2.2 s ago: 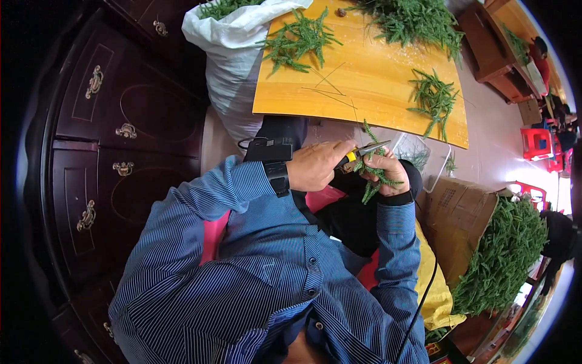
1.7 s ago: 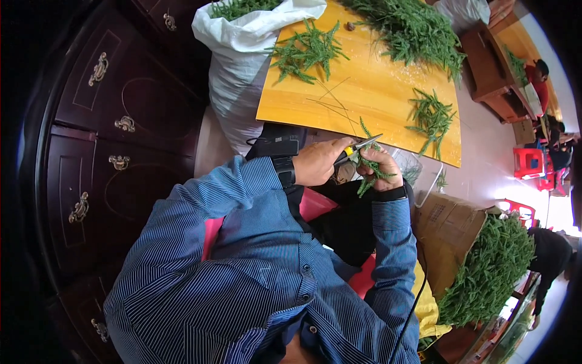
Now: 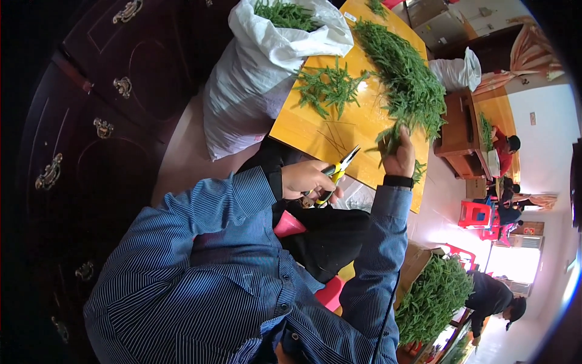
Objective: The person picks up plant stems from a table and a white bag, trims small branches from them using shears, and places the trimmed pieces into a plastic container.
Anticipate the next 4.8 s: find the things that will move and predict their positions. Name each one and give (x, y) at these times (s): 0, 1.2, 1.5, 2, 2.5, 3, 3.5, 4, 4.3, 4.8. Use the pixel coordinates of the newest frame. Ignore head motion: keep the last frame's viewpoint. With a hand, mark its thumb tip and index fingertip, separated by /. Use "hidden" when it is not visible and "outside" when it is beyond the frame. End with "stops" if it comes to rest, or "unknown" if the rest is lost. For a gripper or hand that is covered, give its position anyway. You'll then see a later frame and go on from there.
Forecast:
yellow-handled pliers: (337, 170) (326, 169) (330, 167) (326, 171) (324, 172) (322, 174) (323, 175) (340, 152) (333, 164) (331, 168)
green branched sprig: (389, 142) (325, 79) (334, 80) hidden hidden hidden hidden hidden hidden hidden
green branched sprig: hidden hidden hidden hidden hidden (407, 170) (418, 144) (383, 161) (370, 168) (367, 172)
right hand: (404, 127)/(399, 126) (325, 97)/(333, 77) (342, 91)/(350, 75) (437, 160)/(435, 161) (410, 169)/(415, 178) (430, 167)/(422, 165) (448, 162)/(440, 151) (416, 142)/(402, 139) (389, 143)/(378, 144) (395, 146)/(389, 142)

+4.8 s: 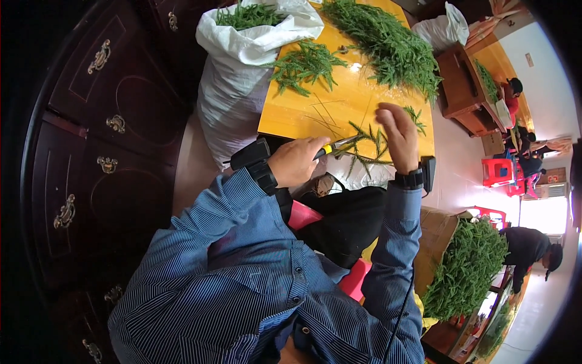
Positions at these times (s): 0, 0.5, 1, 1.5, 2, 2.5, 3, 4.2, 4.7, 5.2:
yellow-handled pliers: (327, 149) (335, 162) (337, 160) (332, 164) (337, 167) (332, 159) (332, 165) stops
green branched sprig: (366, 146) (372, 153) (372, 167) (369, 166) (361, 171) (353, 161) (362, 170) (360, 165) (362, 166) (358, 162)
left hand: (315, 160)/(326, 138) (328, 171)/(337, 151) (325, 174)/(341, 152) (321, 177)/(335, 157) (327, 181)/(342, 160) (324, 170)/(337, 148) (321, 176)/(336, 155) (320, 178)/(337, 160) (319, 182)/(335, 164) (319, 182)/(333, 164)
right hand: (386, 111)/(380, 110) (374, 154)/(366, 153) (374, 162)/(370, 164) (372, 162)/(366, 163) (367, 163)/(359, 163) (362, 163)/(351, 163) (349, 174)/(347, 176) (352, 179)/(351, 179) (351, 177)/(351, 178) (352, 172)/(350, 175)

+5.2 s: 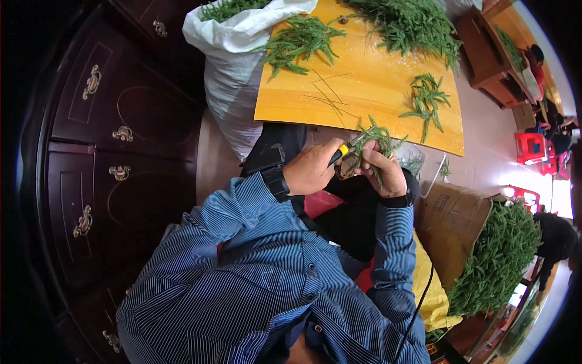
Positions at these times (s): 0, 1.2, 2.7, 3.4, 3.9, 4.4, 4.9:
yellow-handled pliers: (343, 150) (348, 156) (349, 137) (352, 132) (356, 138) (351, 142) (350, 141)
green branched sprig: (372, 142) (379, 139) (379, 130) (431, 124) (384, 36) (339, 35) (339, 35)
left hand: (329, 167)/(344, 145) (330, 173)/(347, 143) (348, 153)/(351, 134) (349, 150)/(361, 140) (351, 155)/(365, 148) (345, 157)/(358, 149) (346, 157)/(358, 153)
right hand: (365, 153)/(363, 157) (363, 148)/(358, 158) (364, 132)/(360, 139) (418, 122)/(412, 125) (366, 48)/(368, 52) (375, 62)/(372, 61) (430, 106)/(438, 111)

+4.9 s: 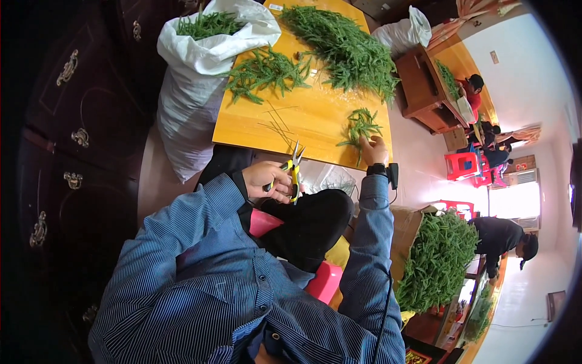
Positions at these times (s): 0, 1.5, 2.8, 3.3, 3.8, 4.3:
green branched sprig: (358, 135) (339, 157) (311, 165) (311, 162) (310, 165) (311, 160)
left hand: (290, 180)/(300, 177) (294, 194)/(304, 185) (291, 184)/(292, 175) (283, 183)/(292, 161) (285, 189)/(294, 165) (285, 179)/(297, 153)
right hand: (364, 136)/(371, 140) (340, 160)/(345, 164) (309, 172)/(312, 170) (310, 171)/(315, 171) (314, 169)/(318, 168) (309, 170)/(308, 170)

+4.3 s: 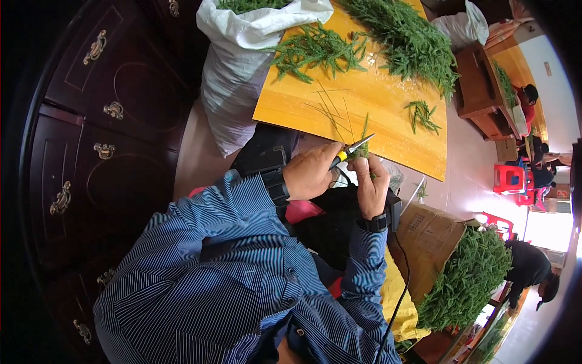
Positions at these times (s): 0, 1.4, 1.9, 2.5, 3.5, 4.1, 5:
yellow-handled pliers: (343, 155) (342, 160) (342, 162) (344, 157) (343, 145) (338, 142) (346, 158)
green branched sprig: (360, 150) (369, 149) (369, 148) (370, 145) (365, 137) (406, 124) (363, 31)
left hand: (329, 168)/(345, 141) (322, 176)/(337, 153) (328, 178)/(336, 159) (341, 170)/(344, 153) (342, 163)/(343, 152) (341, 156)/(343, 153) (335, 176)/(353, 164)
right hand: (357, 161)/(355, 161) (357, 162)/(363, 165) (357, 162)/(363, 157) (358, 157)/(363, 155) (359, 148)/(360, 150) (403, 127)/(403, 135) (361, 38)/(367, 29)

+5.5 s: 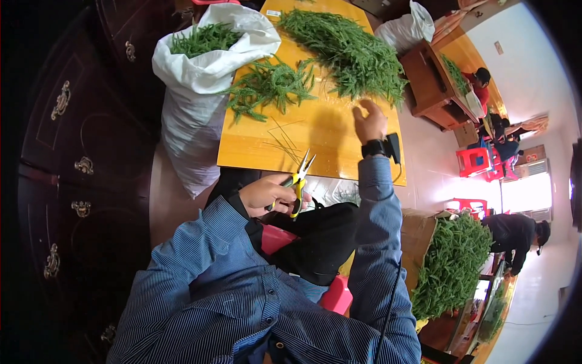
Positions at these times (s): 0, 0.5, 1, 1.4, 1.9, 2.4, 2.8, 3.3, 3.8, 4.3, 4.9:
yellow-handled pliers: (297, 180) (299, 179) (306, 186) (310, 187) (310, 190) (301, 183) (304, 189) (307, 192) (307, 192) (308, 194) (305, 188)
green branched sprig: hidden (377, 128) (363, 169) (349, 170) (352, 169) (332, 170) (331, 180) (323, 191) (320, 198) (323, 196) (322, 192)
left hand: (295, 198)/(308, 184) (294, 198)/(307, 184) (302, 207)/(315, 190) (307, 207)/(320, 192) (305, 213)/(319, 200) (303, 202)/(314, 190) (306, 207)/(311, 200) (306, 211)/(310, 202) (303, 210)/(307, 193) (306, 214)/(307, 203) (304, 209)/(311, 201)
right hand: (353, 109)/(361, 103) (372, 140)/(376, 136) (381, 179)/(376, 170) (370, 183)/(366, 175) (369, 181)/(365, 168) (349, 182)/(344, 166) (351, 177)/(362, 160) (335, 182)/(337, 179) (332, 184)/(336, 183) (329, 184)/(331, 174) (328, 186)/(332, 185)

